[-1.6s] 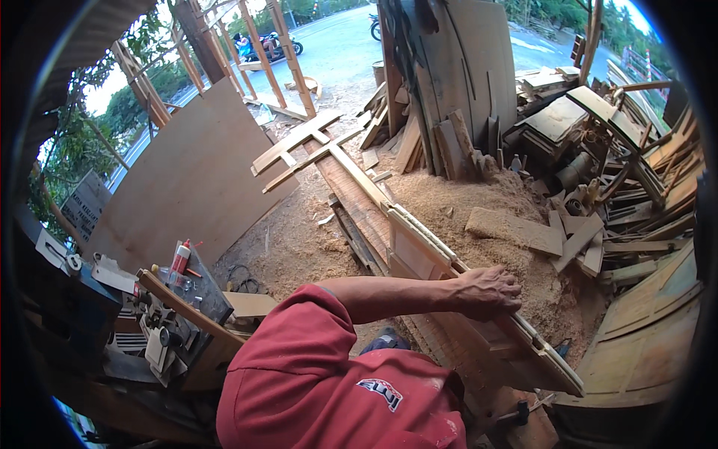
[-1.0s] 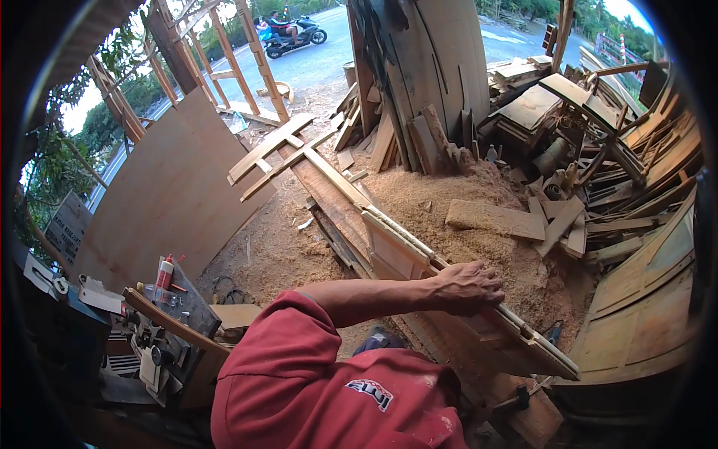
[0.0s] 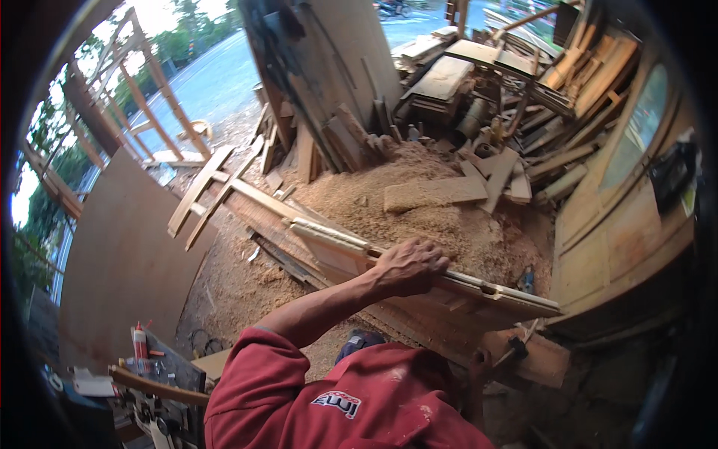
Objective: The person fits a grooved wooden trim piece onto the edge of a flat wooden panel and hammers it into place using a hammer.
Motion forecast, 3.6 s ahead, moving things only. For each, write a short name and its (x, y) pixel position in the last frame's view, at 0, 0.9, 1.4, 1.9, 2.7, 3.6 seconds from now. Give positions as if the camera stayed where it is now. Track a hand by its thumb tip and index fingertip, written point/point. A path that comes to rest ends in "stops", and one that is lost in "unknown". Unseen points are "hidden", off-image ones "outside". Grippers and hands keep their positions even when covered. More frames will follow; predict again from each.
grooved wooden trim piece: (421, 269) (440, 237) (444, 226) (448, 232) (443, 229) (445, 179)
flat wooden door panel: (421, 301) (434, 275) (437, 276) (444, 276) (435, 277) (420, 231)
left hand: (436, 279)/(440, 265) (430, 250)/(434, 234) (424, 242)/(426, 223) (435, 250)/(433, 228) (438, 229)/(432, 223) (432, 174)/(418, 174)
right hand: (478, 353)/(482, 349) (481, 347)/(483, 343) (474, 347)/(477, 344) (473, 349)/(475, 345) (448, 359)/(450, 355) (394, 401)/(397, 398)

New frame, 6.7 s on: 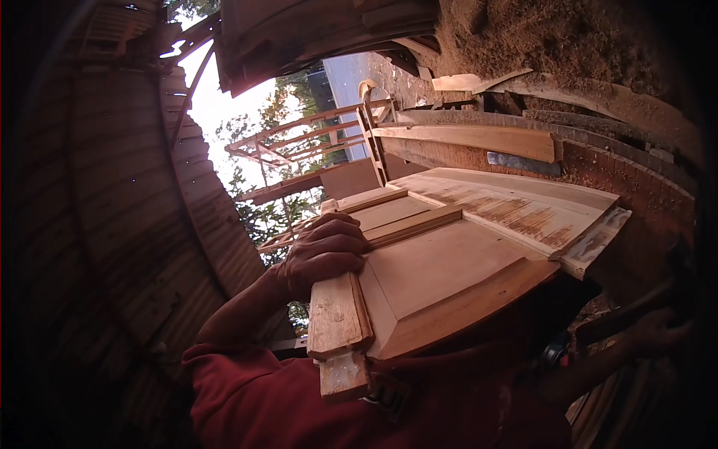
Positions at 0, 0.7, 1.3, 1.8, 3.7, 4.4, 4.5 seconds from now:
grooved wooden trim piece: (334, 269) (346, 245) (364, 207) (383, 201) (183, 365) (218, 402) (215, 411)
flat wooden door panel: (432, 230) (402, 267) (354, 257) (356, 264) (264, 268) stops
left hand: (357, 287)/(361, 262) (377, 273)/(339, 220) (375, 218)/(373, 210) (388, 217)/(387, 210) (229, 328)/(216, 357) (241, 351)/(228, 389) (240, 350)/(230, 390)

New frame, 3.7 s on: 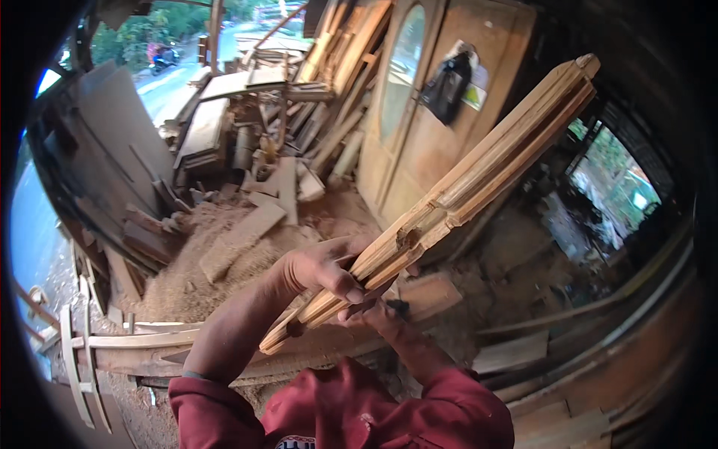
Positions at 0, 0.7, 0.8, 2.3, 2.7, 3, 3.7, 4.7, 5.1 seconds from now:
grooved wooden trim piece: (415, 230) (445, 266) (457, 265) (444, 250) (439, 200) (450, 196) (489, 225) (501, 314) (507, 322)
left hand: (359, 305)/(414, 273) (395, 334)/(453, 296) (393, 333)/(455, 300) (452, 134)/(497, 159) (422, 140)/(466, 141) (428, 170)/(468, 184) (455, 232)/(492, 258) (451, 295)/(446, 251) (304, 319)/(306, 300)
right hand: (329, 317)/(327, 291) (360, 311)/(365, 283) (363, 310)/(369, 283) (375, 313)/(388, 292) (398, 311)/(409, 294) (433, 304)/(440, 288) (489, 307)/(498, 288) (484, 325)/(503, 305) (511, 321)/(509, 322)

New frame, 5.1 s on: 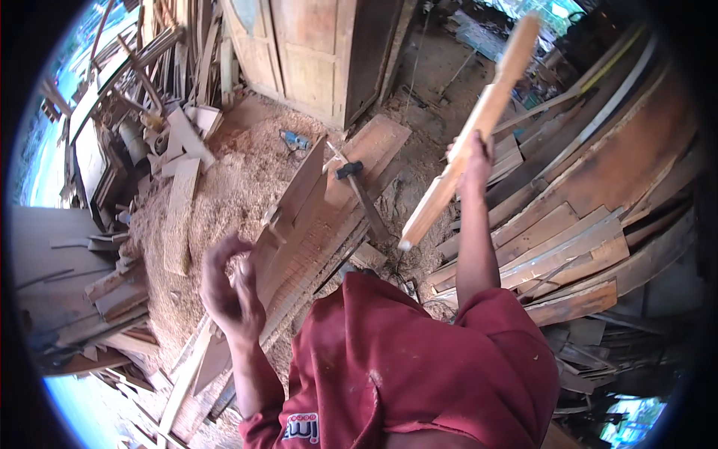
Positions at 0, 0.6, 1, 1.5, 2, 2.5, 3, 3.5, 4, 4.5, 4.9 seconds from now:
grooved wooden trim piece: (473, 135) (400, 167) (389, 162) (389, 159) (390, 150) stops
hammer with black head and wooden handle: (361, 193) (361, 193) (361, 193) (361, 193) (351, 176) (354, 181) (354, 186) (348, 188) (349, 203) (345, 211) (345, 211)
left hand: (245, 260)/(236, 236) (346, 292)/(341, 280) (345, 299)/(338, 292) (348, 293)/(340, 290) (318, 323)/(308, 322) (297, 364)/(292, 365) (297, 332)/(288, 327) (278, 339)/(264, 328) (260, 390)/(256, 394) (214, 368)/(182, 364) (225, 353)/(204, 348)
right hand: (477, 132)/(475, 134) (391, 167)/(408, 159) (382, 159)/(395, 152) (382, 152)/(396, 153) (348, 204)/(350, 181) (355, 210)/(358, 186) (358, 219)/(365, 194) (351, 215)/(361, 195) (356, 182)/(363, 166) (301, 175)/(272, 162) (298, 194)/(291, 185)

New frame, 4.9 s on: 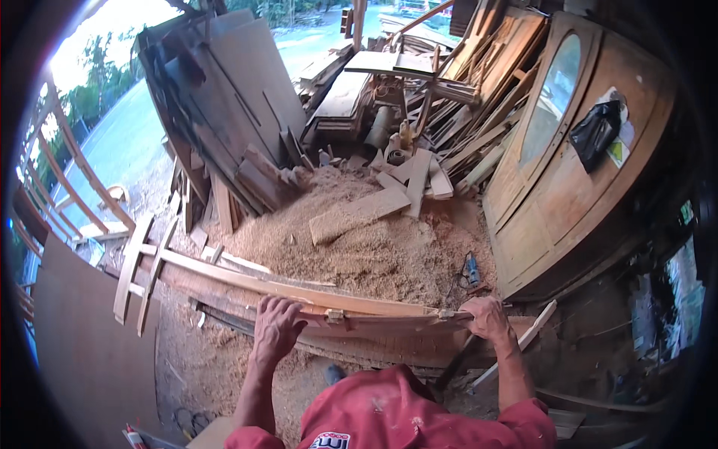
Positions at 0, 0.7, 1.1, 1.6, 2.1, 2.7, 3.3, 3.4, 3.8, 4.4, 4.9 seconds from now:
flat wooden door panel: (381, 331) (377, 332) (374, 330) (377, 321) (397, 300) (407, 296) (391, 307) (388, 306) (393, 307) (389, 315) (377, 316)
left hand: (304, 325)/(300, 306) (305, 321)/(298, 314) (309, 321)/(302, 311) (269, 302)/(252, 283) (260, 296)/(262, 292) (257, 314)/(259, 310) (250, 269)/(269, 253) (249, 270)/(270, 253) (233, 284)/(254, 257) (329, 268)/(322, 241) (329, 275)/(327, 260)
right hand: (462, 318)/(465, 309) (471, 320)/(467, 314) (466, 322)/(466, 311) (469, 312)/(471, 296) (472, 295)/(476, 281) (477, 295)/(477, 277) (480, 299)/(486, 285) (477, 301)/(484, 288) (473, 303)/(480, 291) (475, 310)/(484, 299) (473, 314)/(481, 302)

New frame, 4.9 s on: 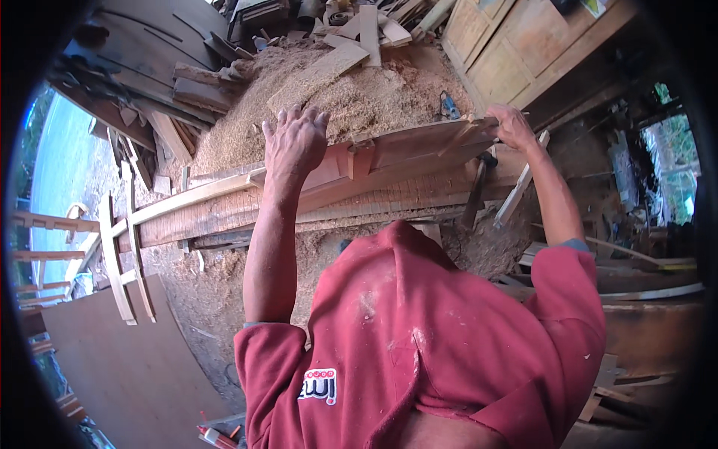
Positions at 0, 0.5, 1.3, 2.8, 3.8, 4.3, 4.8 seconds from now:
flat wooden door panel: (379, 161) (377, 168) (373, 171) (391, 163) (429, 157) (424, 153) (424, 144)
left hand: (323, 116)/(312, 104) (242, 183)/(238, 170) (260, 187)/(258, 184) (347, 157)/(327, 120) (455, 129)/(428, 118) (454, 131)/(433, 126) (453, 133)/(432, 127)
right hand: (487, 131)/(492, 117) (483, 131)/(488, 120) (486, 131)/(491, 117) (482, 128)/(483, 119) (474, 122)/(461, 101) (509, 102)/(501, 108) (515, 94)/(518, 101)

